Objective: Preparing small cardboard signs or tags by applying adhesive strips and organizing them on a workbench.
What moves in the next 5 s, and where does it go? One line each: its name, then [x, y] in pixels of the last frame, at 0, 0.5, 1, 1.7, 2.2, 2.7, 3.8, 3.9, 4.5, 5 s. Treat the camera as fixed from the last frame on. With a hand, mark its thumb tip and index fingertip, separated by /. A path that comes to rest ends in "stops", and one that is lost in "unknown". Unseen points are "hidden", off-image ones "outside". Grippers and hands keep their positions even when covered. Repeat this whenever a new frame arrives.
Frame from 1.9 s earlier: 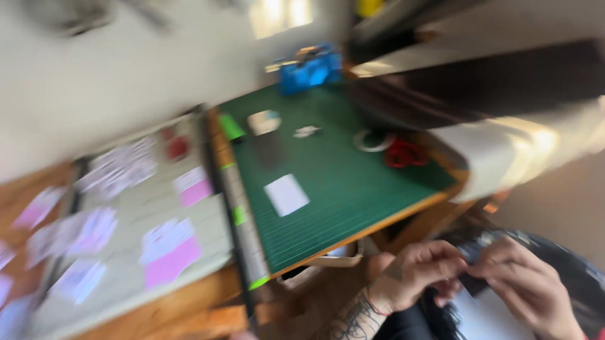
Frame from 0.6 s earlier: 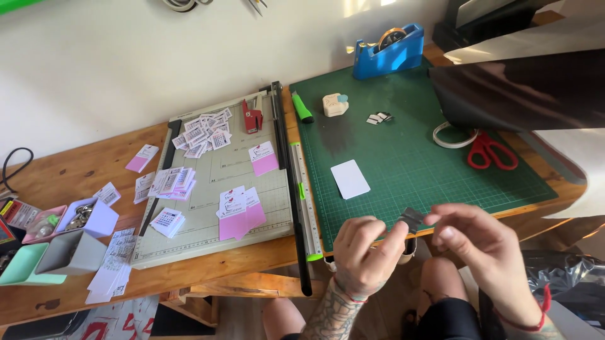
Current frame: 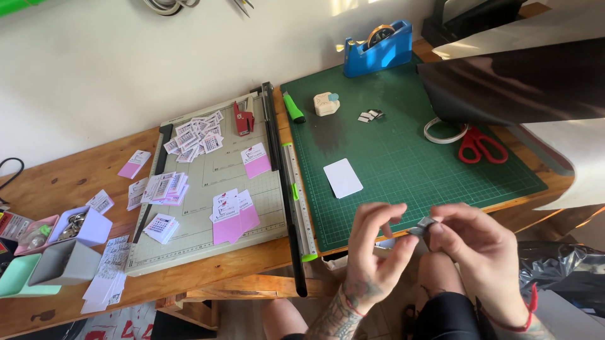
small black magnet piece: [423, 227] [430, 231] [432, 234] [442, 222] [439, 230] [436, 230] [445, 221] [444, 220] [437, 222] [439, 224]
left hand: [410, 239]/[402, 210] [420, 228]/[418, 218] [424, 228]/[423, 225] [431, 242]/[435, 230] [422, 227]/[421, 219] [419, 221]/[422, 223] [434, 227]/[432, 218] [436, 228]/[432, 218] [428, 219]/[427, 217] [427, 220]/[428, 218]
right hand: [434, 230]/[434, 213] [435, 244]/[432, 222] [435, 250]/[436, 228] [456, 228]/[453, 210] [455, 235]/[454, 218] [451, 241]/[447, 227] [460, 230]/[457, 215] [457, 226]/[453, 213] [449, 232]/[452, 218] [445, 238]/[448, 221]

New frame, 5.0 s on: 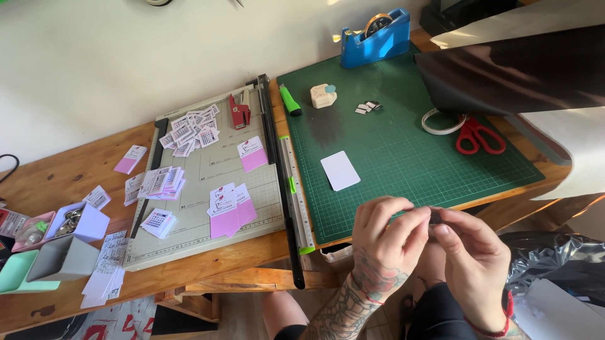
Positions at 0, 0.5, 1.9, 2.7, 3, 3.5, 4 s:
small black magnet piece: [435, 216] [435, 215] [403, 227] [403, 237] [402, 241] [400, 251] [387, 242]
left hand: [422, 212]/[423, 210] [443, 227]/[429, 206] [405, 234]/[396, 214] [404, 242]/[398, 224] [404, 246]/[400, 227] [402, 259]/[396, 243] [389, 251]/[380, 231]
right hand: [441, 231]/[444, 213] [450, 222]/[447, 202] [418, 232]/[415, 213] [416, 236]/[412, 226] [416, 239]/[410, 234] [419, 247]/[399, 233] [401, 239]/[398, 244]

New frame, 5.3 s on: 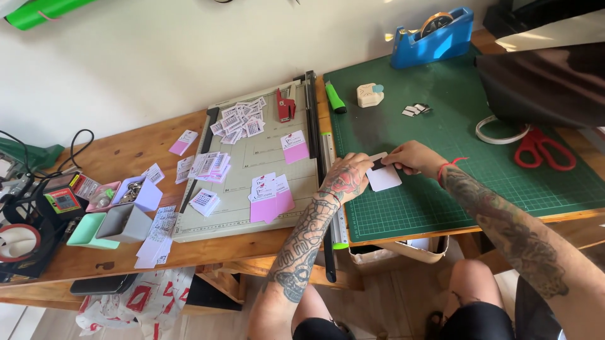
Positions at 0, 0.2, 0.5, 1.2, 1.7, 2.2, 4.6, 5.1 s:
white-backed calendar card: [382, 176] [382, 176] [382, 176] [361, 191] [273, 159] [302, 220] hidden hidden
left hand: [364, 177]/[371, 171] [366, 179]/[372, 174] [369, 183]/[372, 178] [385, 189]/[377, 175] [312, 151]/[309, 137] [375, 190]/[381, 174] [215, 177]/[209, 151] [207, 176]/[197, 146]
right hand: [384, 164]/[386, 164] [383, 164]/[386, 165] [384, 164]/[387, 166] [390, 172]/[381, 155] [407, 153]/[403, 143] [389, 162]/[383, 159] unknown

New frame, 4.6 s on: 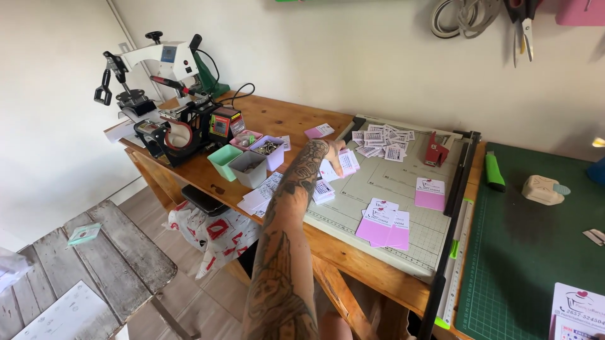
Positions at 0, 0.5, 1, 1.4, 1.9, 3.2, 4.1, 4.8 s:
white-backed calendar card: hidden hidden [559, 312] [550, 309] [547, 306] [558, 297] hidden hidden
stack of calendar cards: [340, 164] [343, 169] [364, 164] [379, 173] [380, 171] [562, 276] [566, 300] [563, 299]
left hand: [339, 177]/[343, 153] [336, 173]/[340, 144] [358, 160]/[365, 148] [380, 167]/[387, 159] [386, 166]/[393, 157] [550, 273]/[570, 265] [543, 308]/[555, 239] [537, 297]/[555, 267]

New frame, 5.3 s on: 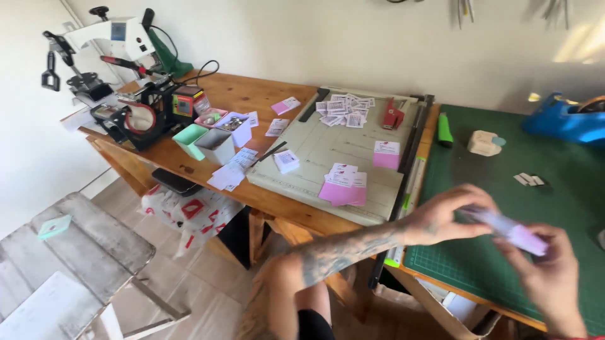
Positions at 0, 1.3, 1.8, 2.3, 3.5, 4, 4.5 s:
stack of calendar cards: [506, 228] [371, 187] [266, 92] [276, 114] [279, 128] stops
pink and white card: [386, 154] [386, 154] [386, 154] [386, 154] [386, 154] [400, 159] [394, 161]
left hand: [485, 232]/[493, 211] [369, 196]/[373, 179] [269, 93]/[265, 89] [276, 116]/[272, 112] [397, 180]/[398, 148] [408, 172]/[402, 156] [400, 174]/[395, 157]
right hand: [502, 244]/[525, 233] [455, 209]/[450, 187] [430, 187]/[429, 191] [429, 190]/[432, 196] [432, 197]/[430, 201] [462, 183]/[460, 176] [525, 186]/[536, 180]

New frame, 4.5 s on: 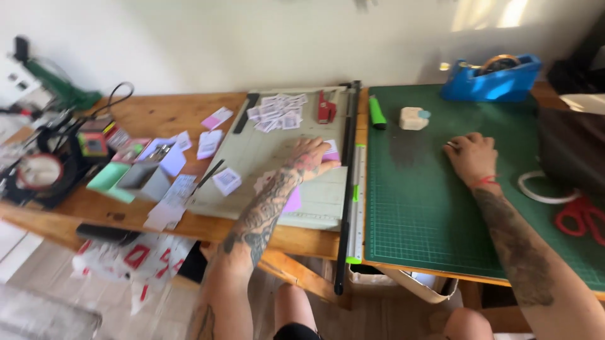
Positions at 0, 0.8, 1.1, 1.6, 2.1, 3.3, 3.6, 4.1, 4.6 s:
pink and white card: [330, 152] [317, 162] [316, 161] [321, 162] [322, 205] [369, 206] [405, 202] [419, 230] [419, 230]
small magnet piece with white adhesive strip: hidden hidden hidden [488, 218] [506, 224] [498, 219] [499, 221] hidden hidden
left hand: [338, 164]/[330, 148] [318, 176]/[320, 164] [312, 156]/[310, 156] [321, 174]/[324, 159] [317, 232]/[321, 220] [340, 234]/[344, 235] [386, 216]/[397, 207] [355, 190]/[353, 193] [289, 119]/[291, 101]
right hand: [446, 149]/[453, 141] [448, 144]/[449, 144] [445, 141]/[447, 141] [499, 211]/[495, 211] [508, 217]/[507, 220] [506, 216]/[505, 218] [505, 214]/[499, 225] unknown

